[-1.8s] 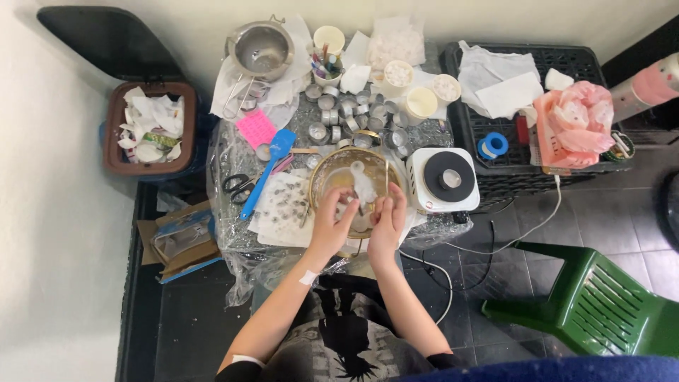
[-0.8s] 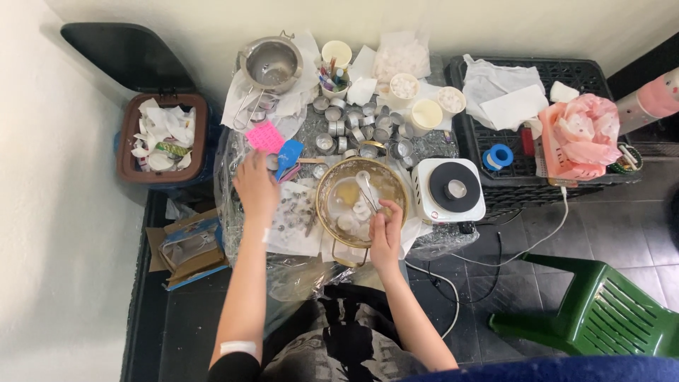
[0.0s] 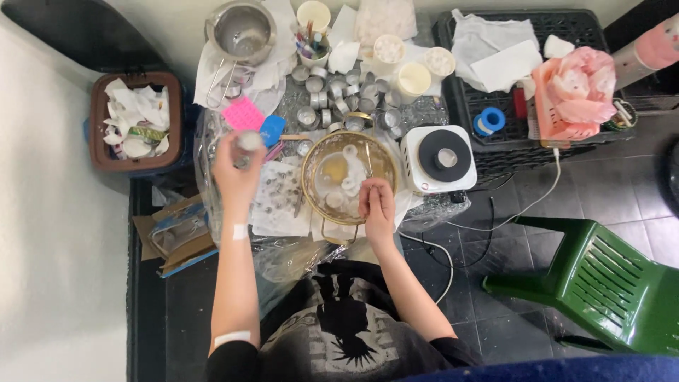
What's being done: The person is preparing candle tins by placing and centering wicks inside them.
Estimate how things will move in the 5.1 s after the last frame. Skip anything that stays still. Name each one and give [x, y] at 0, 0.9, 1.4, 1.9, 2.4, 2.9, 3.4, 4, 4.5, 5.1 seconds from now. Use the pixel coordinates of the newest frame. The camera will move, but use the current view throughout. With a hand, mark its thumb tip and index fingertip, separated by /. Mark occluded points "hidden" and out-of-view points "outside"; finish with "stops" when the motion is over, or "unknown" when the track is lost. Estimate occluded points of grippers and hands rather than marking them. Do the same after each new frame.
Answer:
small aluminium tealight tin: [248, 143] [344, 185] [344, 186] [335, 189] [328, 193] [334, 185] [341, 177] stops
silver metal tweezers: [369, 164] hidden hidden hidden [352, 191] [281, 173] stops
thin gold metal tool: hidden hidden hidden hidden [359, 185] [365, 191] [369, 188] [390, 193] [402, 201] [398, 201]
left hand: [261, 149]/[240, 134] [341, 200]/[348, 172] [343, 202]/[344, 165] [332, 198]/[345, 177] [345, 188]/[345, 185] [285, 174]/[276, 174] [346, 185]/[342, 166] [346, 187]/[346, 173] [347, 180]/[344, 169] [350, 181]/[348, 169]
right hand: [373, 189]/[366, 185] [347, 198]/[355, 180] [351, 196]/[354, 181] [365, 195]/[359, 184] [364, 196]/[360, 195] [368, 195]/[362, 197] [372, 199]/[367, 197] [397, 202]/[394, 194] [410, 211]/[407, 201] [405, 213]/[403, 205]

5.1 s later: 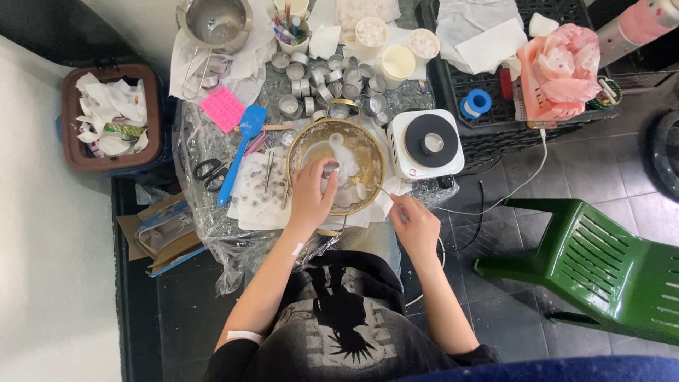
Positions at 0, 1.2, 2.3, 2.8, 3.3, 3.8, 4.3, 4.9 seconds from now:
small aluminium tealight tin: [330, 169] [331, 169] [331, 169] [332, 169] [337, 192] [334, 192] hidden hidden
thin gold metal tool: [387, 193] [390, 194] [388, 195] [392, 203] [374, 193] [370, 191] [366, 189] [365, 186]
left hand: [337, 175]/[335, 163] [338, 176]/[336, 163] [338, 176]/[336, 163] [339, 176]/[336, 163] [354, 195]/[352, 186] [350, 188]/[348, 184] [352, 191]/[348, 188] [331, 183]/[336, 178]
right hand: [395, 205]/[392, 197] [397, 206]/[394, 197] [396, 203]/[394, 200] [399, 206]/[395, 203] [381, 200]/[380, 192] [375, 197]/[373, 189] stops

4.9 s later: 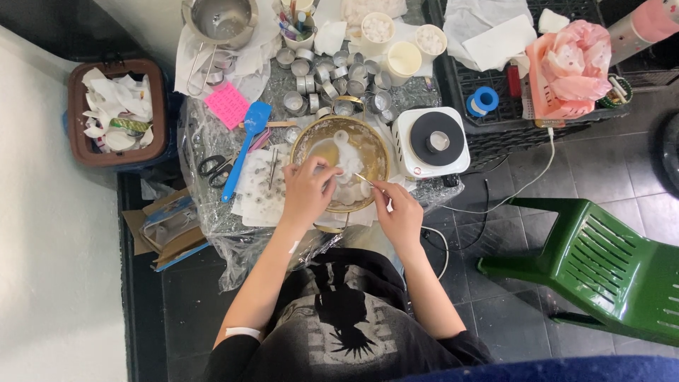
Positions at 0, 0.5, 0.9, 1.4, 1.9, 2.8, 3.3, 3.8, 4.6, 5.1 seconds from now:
thin gold metal tool: [368, 183] [364, 182] [351, 184] [348, 181] [349, 182] [349, 179] [354, 171] [357, 173] [347, 178] [347, 176]
left hand: [333, 179]/[339, 174] [329, 173]/[338, 156] [327, 170]/[335, 170] [331, 175]/[337, 171] [333, 176]/[340, 168] [333, 174]/[339, 172] [336, 180]/[342, 174] [320, 167]/[338, 166] [330, 178]/[339, 174] [332, 178]/[341, 170]
right hand: [375, 191]/[375, 182] [367, 193]/[365, 179] [353, 193]/[351, 178] [353, 188]/[349, 180] [352, 188]/[348, 180] [355, 184]/[353, 174] [355, 175]/[355, 169] [363, 173]/[361, 171] [352, 183]/[349, 175] [352, 182]/[350, 173]

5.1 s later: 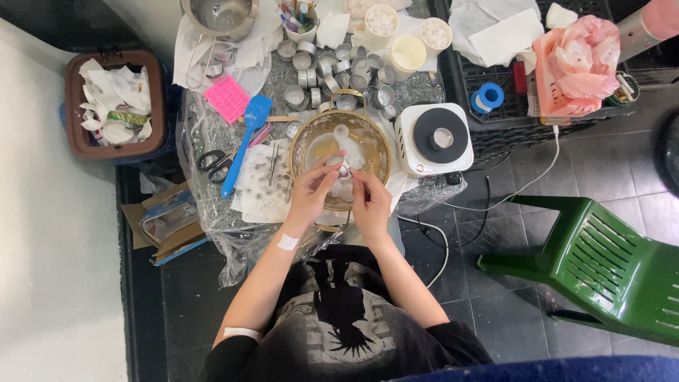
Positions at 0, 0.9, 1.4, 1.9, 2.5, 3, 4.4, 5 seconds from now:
small aluminium tealight tin: [343, 168] [342, 170] [343, 170] [342, 169] [322, 165] [325, 157] [327, 166] [329, 165]
thin gold metal tool: [351, 173] [352, 178] [353, 176] [352, 177] [378, 177] [401, 195] [359, 173] [397, 183]
left hand: [336, 175]/[345, 167] [336, 175]/[345, 170] [337, 174]/[346, 169] [335, 174]/[344, 165] [305, 155]/[329, 152] [310, 157]/[327, 147] [330, 176]/[330, 153] [332, 173]/[331, 152]
right hand: [356, 179]/[354, 171] [356, 180]/[352, 173] [357, 178]/[354, 171] [356, 180]/[353, 173] [389, 182]/[385, 176] [407, 199]/[405, 196] [364, 181]/[361, 174] [397, 184]/[396, 180]

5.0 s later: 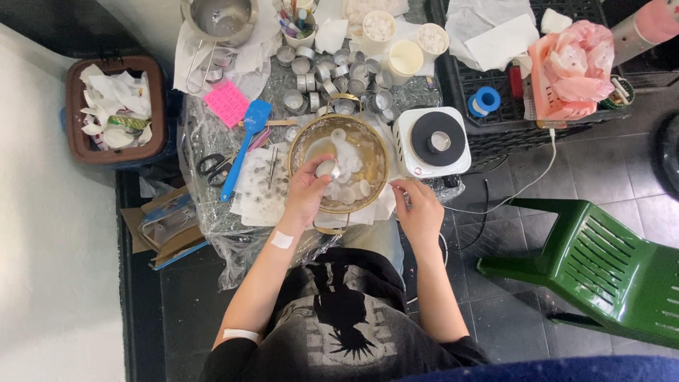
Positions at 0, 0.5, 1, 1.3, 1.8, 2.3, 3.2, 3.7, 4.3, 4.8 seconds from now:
small aluminium tealight tin: [328, 170] [328, 169] [330, 180] [339, 189] [326, 183] [332, 189] [325, 179] [326, 174] stops
thin gold metal tool: [395, 187] [395, 186] [384, 188] [370, 190] [370, 189] [364, 186] [376, 177] [352, 176] [354, 179] [347, 178]
left hand: [330, 177]/[329, 157] [330, 178]/[331, 156] [335, 180]/[345, 165] [360, 187]/[361, 180] [342, 177]/[342, 169] [353, 187]/[352, 182] [331, 188]/[343, 168] [311, 159]/[345, 170] [321, 172]/[341, 158] [319, 178]/[329, 160]
right hand: [395, 188]/[394, 184] [402, 192]/[399, 188] [388, 193]/[385, 187] [375, 194]/[372, 189] [375, 194]/[371, 189] [372, 193]/[369, 189] [372, 186]/[370, 183] [354, 183]/[349, 183] stops

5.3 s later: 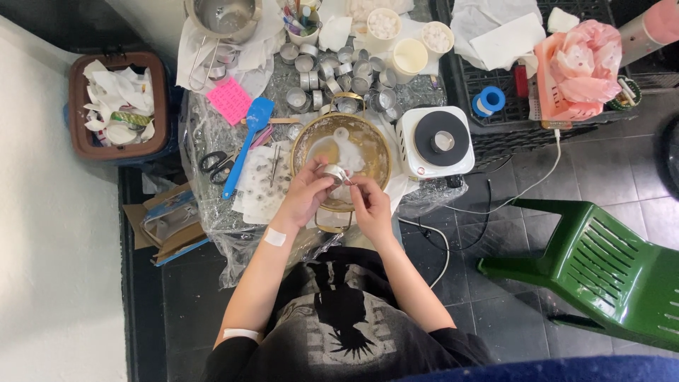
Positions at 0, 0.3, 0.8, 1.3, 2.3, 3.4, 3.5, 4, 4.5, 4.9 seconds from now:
small aluminium tealight tin: [333, 175] [333, 174] [334, 174] [334, 175] [335, 179] [323, 176] [324, 177] [316, 170] [318, 169] [323, 173]
thin gold metal tool: [349, 183] [348, 181] [348, 182] [348, 183] [351, 184] [339, 180] [340, 182] [358, 176] [391, 193] [383, 196]
left hand: [329, 180]/[328, 163] [335, 183]/[333, 166] [339, 184]/[337, 169] [339, 184]/[337, 168] [343, 188]/[343, 170] [330, 183]/[331, 164] [329, 182]/[332, 164] [328, 177]/[324, 156] [304, 161]/[324, 157] [310, 164]/[332, 165]
right hand: [353, 188]/[350, 181] [353, 187]/[350, 182] [354, 188]/[352, 182] [353, 189]/[350, 184] [356, 189]/[353, 184] [347, 187]/[343, 180] [347, 188]/[343, 182] [361, 188]/[362, 178] [398, 200]/[396, 194] [381, 201]/[384, 194]

